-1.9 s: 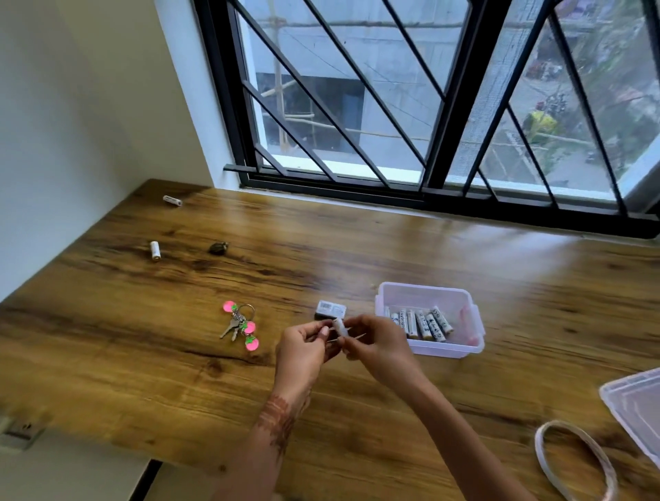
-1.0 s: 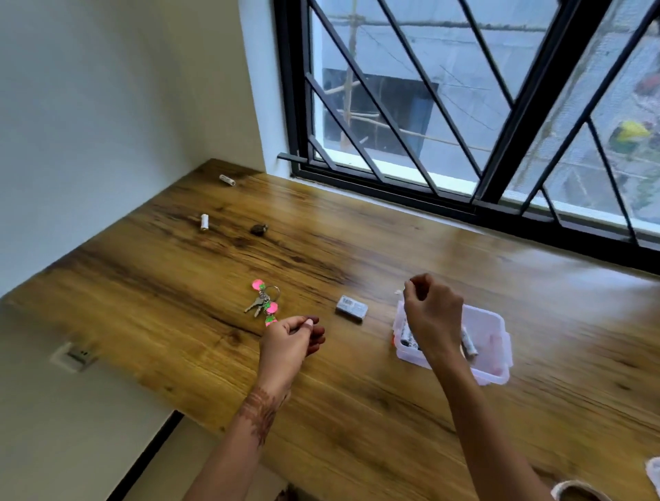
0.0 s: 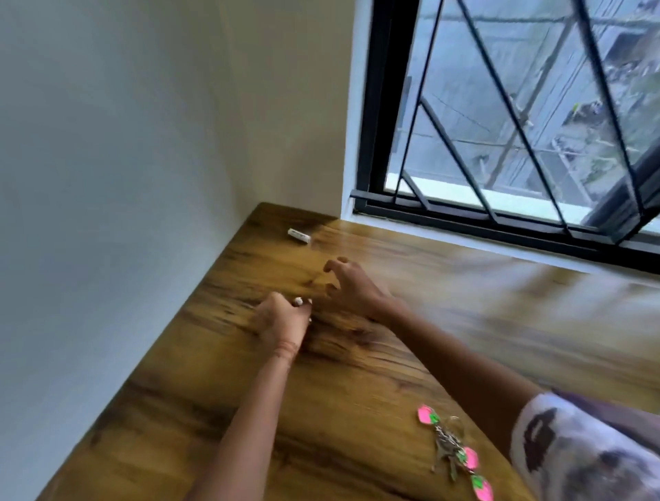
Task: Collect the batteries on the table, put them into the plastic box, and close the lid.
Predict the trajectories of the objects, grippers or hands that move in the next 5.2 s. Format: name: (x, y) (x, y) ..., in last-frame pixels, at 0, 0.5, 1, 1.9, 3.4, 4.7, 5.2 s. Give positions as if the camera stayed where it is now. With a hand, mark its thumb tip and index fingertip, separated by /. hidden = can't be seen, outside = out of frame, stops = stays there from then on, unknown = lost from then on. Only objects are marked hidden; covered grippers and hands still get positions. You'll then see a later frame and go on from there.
white cylindrical battery: (300, 304) (298, 302) (354, 311) outside hidden hidden hidden
white cylindrical battery: (299, 236) (295, 234) (378, 291) outside hidden hidden hidden
left hand: (312, 295)/(294, 306) (309, 296)/(293, 306) (359, 303)/(354, 309) outside outside outside outside
right hand: (324, 283)/(324, 268) (306, 242)/(295, 227) (383, 305)/(376, 298) outside outside outside outside

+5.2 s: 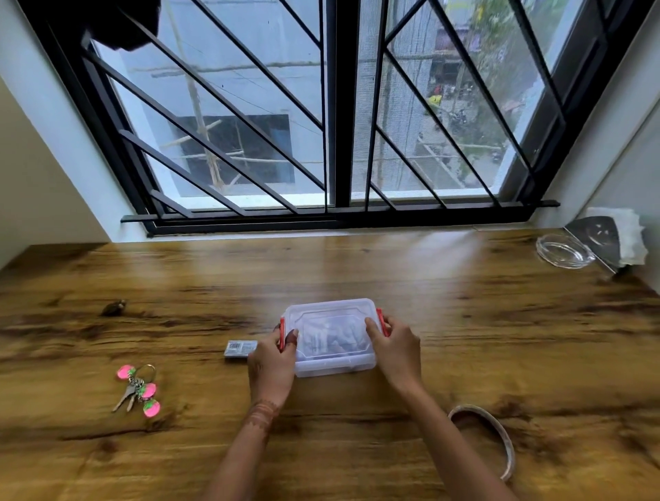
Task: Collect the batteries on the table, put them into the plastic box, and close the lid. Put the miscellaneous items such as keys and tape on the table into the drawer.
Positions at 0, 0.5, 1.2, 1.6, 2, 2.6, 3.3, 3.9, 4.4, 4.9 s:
clear plastic box with red latches: (332, 342) (385, 330) (630, 319) (656, 314) outside (654, 296) stops
clear plastic lid: (332, 330) (389, 316) (648, 306) outside outside outside stops
left hand: (294, 327)/(294, 340) (347, 296)/(343, 295) (527, 286)/(510, 275) (552, 296)/(540, 290) (538, 306)/(527, 299) (381, 396)/(383, 381) outside outside outside outside
right hand: (368, 315)/(372, 314) (430, 316)/(427, 333) outside outside outside (465, 381)/(480, 362) outside outside outside outside

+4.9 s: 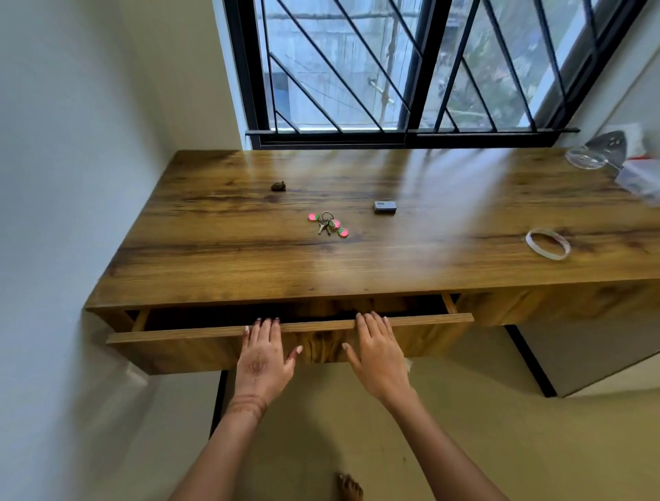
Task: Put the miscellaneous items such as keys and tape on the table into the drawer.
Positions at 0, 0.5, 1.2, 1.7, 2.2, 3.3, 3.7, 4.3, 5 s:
wooden drawer: (294, 341) (296, 361) (294, 378) (288, 382) stops
keys with pink charms: (328, 224) (328, 224) (328, 224) (328, 224) (331, 226) (324, 260) (338, 341) (351, 364) (356, 363)
small gray rectangular battery pack: (385, 207) (385, 207) (385, 207) (385, 207) (384, 208) (382, 257) (389, 336) (393, 353) (398, 361)
left hand: (299, 341)/(275, 312) (294, 404)/(273, 372) (288, 417)/(285, 414) (328, 274)/(319, 253) (331, 226)/(335, 202) (318, 259)/(323, 245) (338, 335)/(340, 337) (351, 357)/(342, 352) (412, 266)/(412, 254)
right hand: (345, 346)/(359, 317) (354, 396)/(364, 376) (362, 401)/(367, 416) (382, 257)/(386, 256) (367, 214)/(383, 193) (367, 257)/(378, 245) (370, 338)/(388, 329) (386, 352)/(396, 352) (456, 273)/(458, 278)

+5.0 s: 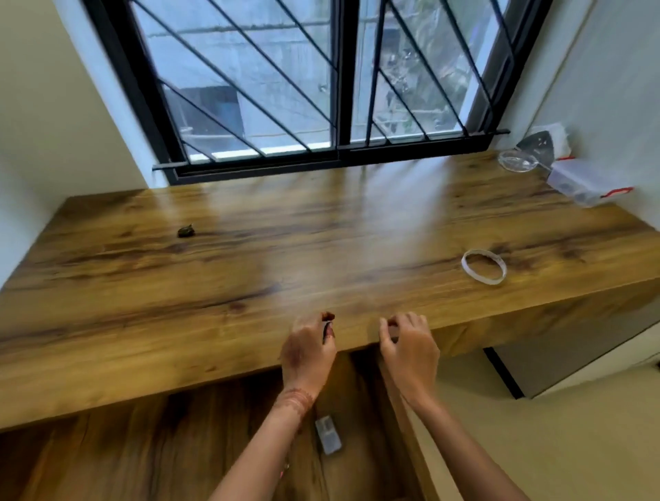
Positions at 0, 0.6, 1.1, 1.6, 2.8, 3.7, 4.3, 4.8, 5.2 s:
wooden drawer: (211, 449) (211, 449) (211, 449) (211, 449) (211, 449) (211, 449) (211, 449) (211, 449) (255, 444)
thin clear tape roll: (484, 267) (474, 264) (448, 262) (271, 344) (192, 463) stops
small dark trinket: (186, 231) (186, 231) (186, 231) (186, 231) (186, 231) (173, 256) (102, 473) (97, 489) outside
left hand: (330, 323)/(330, 306) (357, 302)/(326, 271) (349, 311)/(315, 283) (200, 349)/(170, 328) (83, 343)/(76, 314) (88, 339)/(77, 310) (69, 359)/(50, 337) (63, 383)/(39, 362) outside/(42, 482)
right hand: (383, 321)/(387, 325) (458, 276)/(464, 273) (443, 280)/(444, 277) (278, 366)/(279, 365) (157, 304)/(162, 302) (178, 259)/(179, 259) (98, 481)/(111, 454) (105, 486)/(125, 461) outside

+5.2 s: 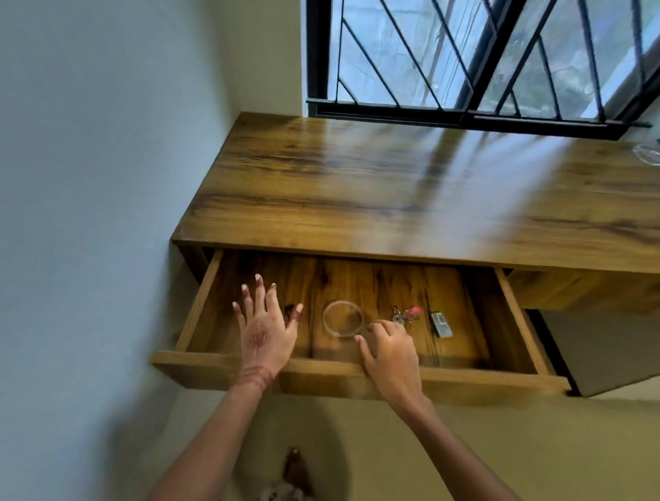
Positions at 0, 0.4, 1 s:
wooden drawer: (359, 333) (357, 342) (355, 315)
left hand: (297, 304)/(272, 279) (330, 390)/(295, 341) (323, 370)/(297, 306)
right hand: (358, 333)/(365, 323) (407, 384)/(429, 351) (403, 343)/(425, 312)

